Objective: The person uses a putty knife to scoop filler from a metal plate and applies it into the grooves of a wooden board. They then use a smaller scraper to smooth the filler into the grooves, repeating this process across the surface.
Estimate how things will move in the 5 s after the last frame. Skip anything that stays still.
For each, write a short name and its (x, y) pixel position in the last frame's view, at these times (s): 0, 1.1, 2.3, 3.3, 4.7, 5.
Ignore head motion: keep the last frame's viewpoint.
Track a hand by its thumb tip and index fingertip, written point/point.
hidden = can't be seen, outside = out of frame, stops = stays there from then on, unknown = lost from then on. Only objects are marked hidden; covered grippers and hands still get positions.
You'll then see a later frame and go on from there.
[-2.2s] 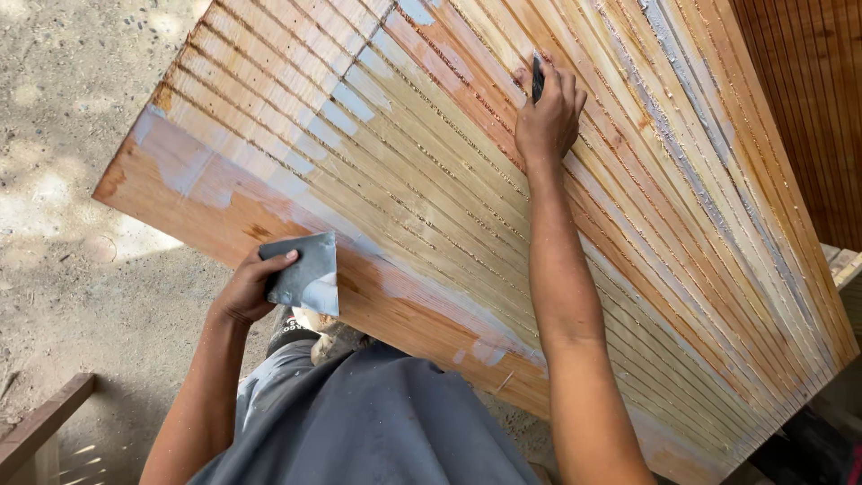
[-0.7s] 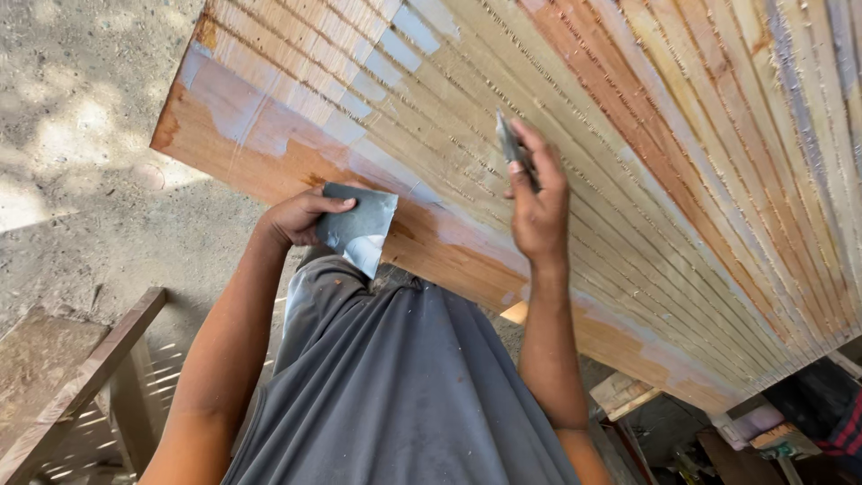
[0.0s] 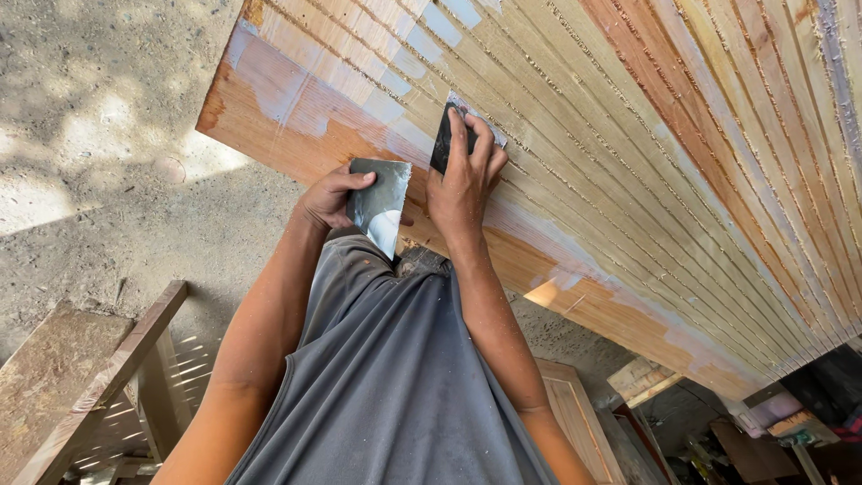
square metal filler plate: (380, 202) (416, 186) (357, 195) outside outside outside
small black-handled scraper: (461, 133) (475, 227) (495, 294) (225, 37) outside outside
left hand: (373, 175)/(397, 170) (396, 161)/(422, 147) (342, 182)/(364, 141) outside outside outside
right hand: (437, 173)/(453, 114) (471, 259)/(471, 212) (485, 314)/(485, 290) (199, 53)/outside outside outside

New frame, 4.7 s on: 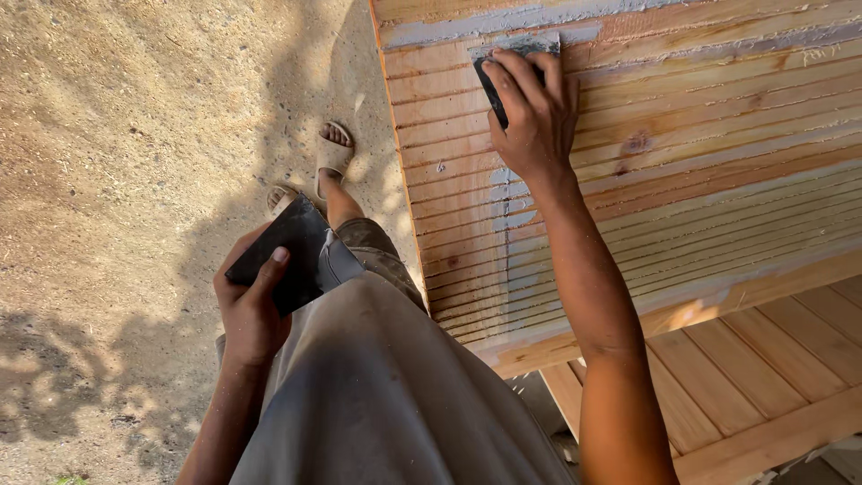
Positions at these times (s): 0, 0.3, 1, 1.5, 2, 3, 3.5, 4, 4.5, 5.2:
square metal filler plate: (296, 256) (304, 241) (300, 230) (397, 185) (343, 185) (371, 206) (343, 209) (355, 210) (355, 204) (349, 199)
small black-handled scraper: (512, 73) (516, 76) (495, 110) (474, 184) (553, 83) (523, 163) (563, 103) (551, 95) (512, 117) (521, 133)
left hand: (282, 251)/(281, 226) (289, 235)/(290, 213) (287, 227)/(290, 205) (369, 168)/(365, 144) (315, 181)/(321, 154) (341, 193)/(346, 165) (316, 202)/(325, 177) (331, 204)/(339, 178) (330, 199)/(336, 171) (327, 192)/(329, 167)
right hand: (500, 100)/(490, 63) (499, 102)/(493, 62) (483, 139)/(473, 102) (478, 211)/(453, 189) (557, 101)/(547, 74) (528, 162)/(508, 142) (565, 107)/(549, 93) (553, 99)/(538, 91) (523, 118)/(503, 108) (508, 161)/(500, 121)

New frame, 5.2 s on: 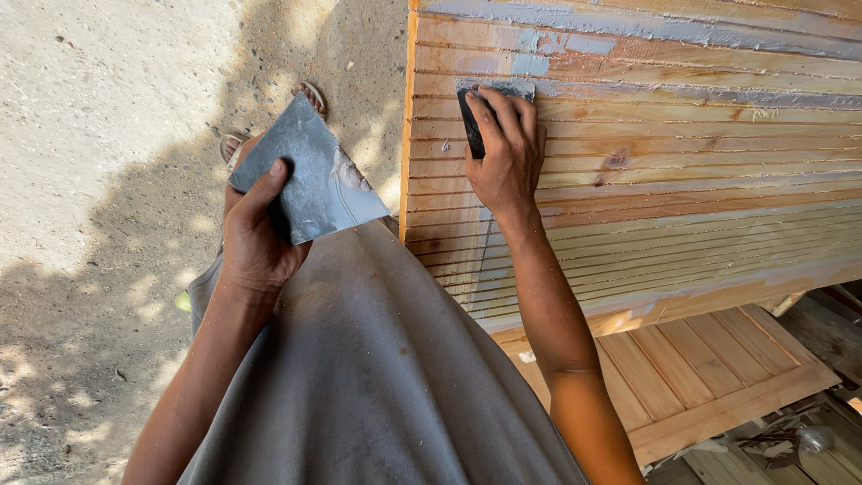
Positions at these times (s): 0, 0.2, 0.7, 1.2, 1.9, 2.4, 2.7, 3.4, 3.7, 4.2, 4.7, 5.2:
square metal filler plate: (308, 171) (308, 168) (301, 173) (302, 162) (310, 165) (359, 158) (397, 172) (388, 139) (391, 150) (393, 174) (415, 213) (401, 194)
small black-handled scraper: (489, 112) (486, 110) (484, 139) (483, 127) (454, 149) (457, 215) (453, 216) (476, 205) (474, 198) (475, 237) (478, 216) (469, 183)
left hand: (283, 163)/(285, 133) (281, 162)/(283, 134) (274, 160)/(276, 129) (274, 153)/(274, 121) (284, 148)/(285, 118) (338, 144)/(346, 115) (382, 154)/(393, 129) (385, 127)/(383, 96) (388, 145)/(383, 118) (394, 161)/(396, 138) (408, 194)/(409, 175) (397, 179)/(394, 153)
right hand: (474, 141)/(469, 97) (472, 136)/(467, 100) (480, 158)/(468, 123) (476, 155)/(464, 114) (446, 171)/(436, 132) (457, 239)/(455, 209) (443, 235)/(439, 205) (459, 223)/(466, 195) (451, 216)/(466, 187) (469, 244)/(472, 227) (472, 233)/(474, 208) (478, 190)/(470, 174)

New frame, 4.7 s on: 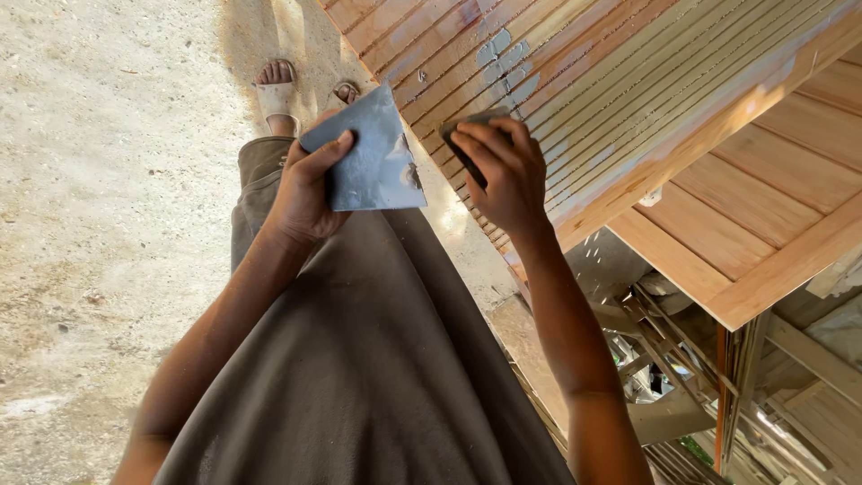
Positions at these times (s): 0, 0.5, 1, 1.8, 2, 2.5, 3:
square metal filler plate: (368, 156) (345, 139) (340, 142) (470, 218) (517, 218) (600, 138) (475, 200)
small black-handled scraper: (471, 143) (472, 105) (456, 104) (556, 198) (601, 212) (583, 225) (541, 234)
left hand: (344, 137)/(352, 115) (322, 123)/(329, 95) (319, 127)/(327, 103) (478, 211)/(489, 186) (535, 201)/(538, 184) (610, 119)/(609, 103) (468, 181)/(473, 163)
right hand: (472, 165)/(458, 134) (487, 111)/(471, 94) (476, 104)/(460, 102) (532, 175)/(566, 137) (597, 186)/(632, 170) (593, 207)/(610, 206) (528, 254)/(532, 240)

